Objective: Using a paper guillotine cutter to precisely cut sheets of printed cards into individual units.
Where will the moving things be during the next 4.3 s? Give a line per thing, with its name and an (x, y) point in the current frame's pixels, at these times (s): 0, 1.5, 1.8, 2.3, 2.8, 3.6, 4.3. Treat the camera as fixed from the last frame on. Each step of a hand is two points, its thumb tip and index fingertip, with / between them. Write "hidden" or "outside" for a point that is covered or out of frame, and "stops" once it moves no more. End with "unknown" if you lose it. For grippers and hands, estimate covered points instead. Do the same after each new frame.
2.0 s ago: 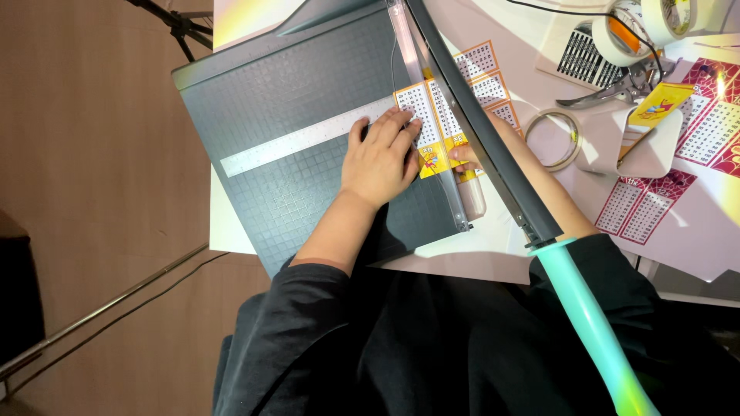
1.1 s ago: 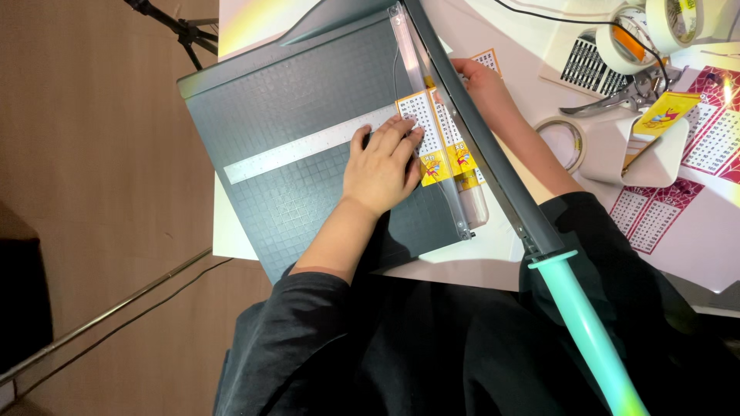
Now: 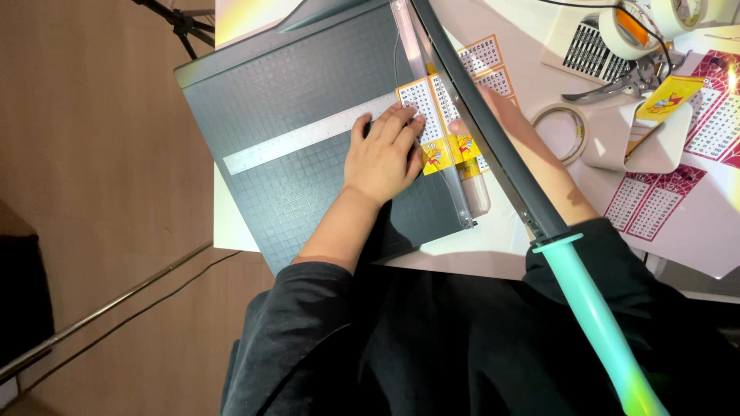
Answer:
guillotine blade arm with teal handle: (547, 224) (495, 205) (486, 200) (482, 197) (548, 222) stops
stack of yellow printed number cards: (451, 117) (463, 130) stops
right hand: (453, 109)/(456, 95) (519, 276)/(523, 233) (511, 272)/(514, 233) (506, 268)/(512, 231) (513, 146)/(515, 121) (434, 98)/(437, 97) (478, 170)/(479, 161)

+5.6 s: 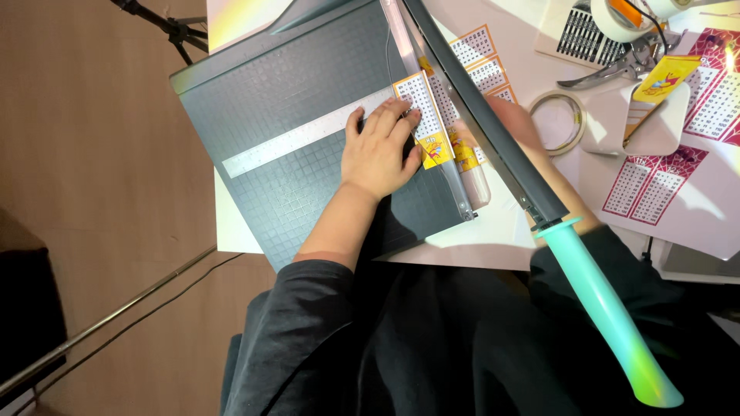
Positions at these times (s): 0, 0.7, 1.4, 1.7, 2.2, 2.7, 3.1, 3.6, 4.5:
guillotine blade arm with teal handle: (545, 209) (489, 197) (474, 187) (523, 203) stops
yellow printed number card: (423, 121) (419, 124) (423, 125) (423, 130) (382, 165) (354, 188) (323, 201) stops
stack of yellow printed number cards: (452, 122) (452, 121) (452, 121) (452, 121) (455, 116) (397, 327) (317, 339) (263, 340) (263, 303)
left hand: (417, 149)/(416, 117) (417, 148)/(415, 114) (418, 150)/(417, 117) (417, 155)/(414, 110) (383, 183)/(378, 152) (357, 207)/(348, 188) (334, 200)/(354, 188) (324, 197)/(327, 197) (312, 183)/(319, 186)
right hand: (463, 120)/(461, 104) (527, 260)/(522, 225) (512, 246)/(508, 217) (515, 158)/(517, 147) (463, 135)/(462, 137) (464, 231)/(465, 201) (419, 249)/(415, 201) (402, 246)/(399, 198) (404, 226)/(400, 184)

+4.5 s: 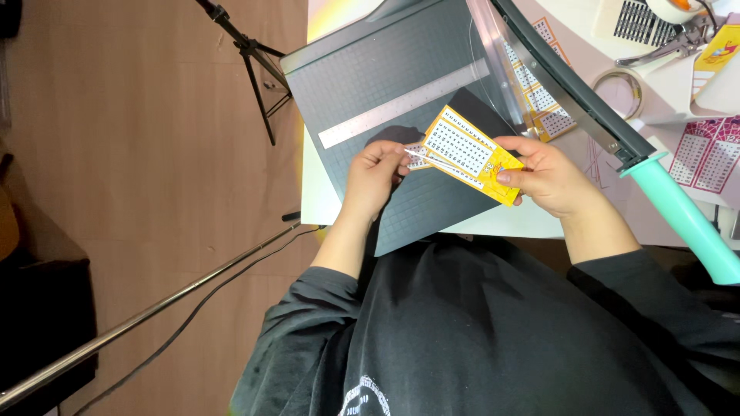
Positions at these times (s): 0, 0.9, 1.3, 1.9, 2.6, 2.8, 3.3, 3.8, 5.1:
yellow printed number card: (421, 156) (421, 156) (441, 147) (464, 202) (486, 167) (475, 156) (465, 146) (468, 130) (480, 136)
stack of yellow printed number cards: (472, 156) (477, 164) (389, 122) (410, 129) (426, 140) (420, 139) (441, 139) (433, 133) (367, 107)
left hand: (401, 149)/(406, 152) (453, 184)/(460, 148) (387, 139)/(383, 126) (401, 141)/(400, 131) (411, 157)/(401, 142) (406, 154)/(397, 145) (421, 165)/(426, 161) (421, 162)/(421, 140) (371, 141)/(336, 115)
right hand: (495, 179)/(487, 143) (483, 160)/(475, 142) (442, 186)/(446, 157) (474, 212)/(477, 204) (498, 175)/(490, 168) (482, 163)/(478, 155) (471, 154)/(467, 147) (463, 158)/(470, 149) (486, 145)/(523, 104)

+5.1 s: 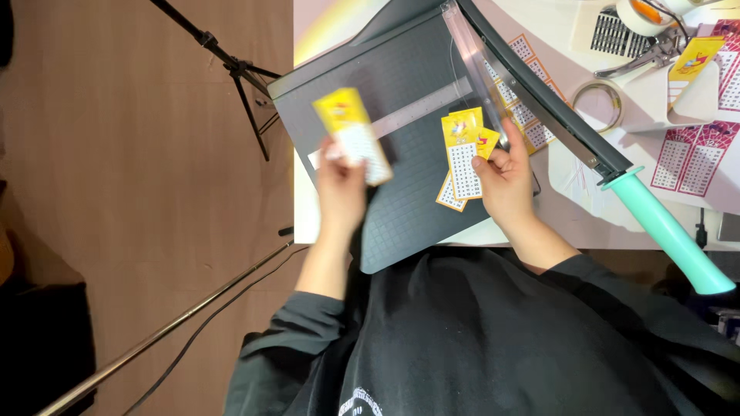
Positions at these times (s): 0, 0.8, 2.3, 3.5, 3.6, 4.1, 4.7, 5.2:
stack of yellow printed number cards: (353, 136) (453, 173) (466, 189) (451, 166) (455, 169) (447, 178) (470, 174) (638, 221)
left hand: (360, 163)/(325, 139) (463, 170)/(466, 163) (479, 196)/(487, 193) (442, 170)/(434, 168) (452, 174)/(444, 179) (435, 153)/(461, 171) (447, 157)/(477, 181) (609, 213)/(625, 199)
right hand: (472, 162)/(506, 122) (452, 187)/(473, 141) (484, 160)/(478, 135) (460, 166)/(457, 157) (464, 160)/(462, 153) (441, 230)/(460, 145) (456, 227)/(479, 163) (712, 256)/(732, 229)

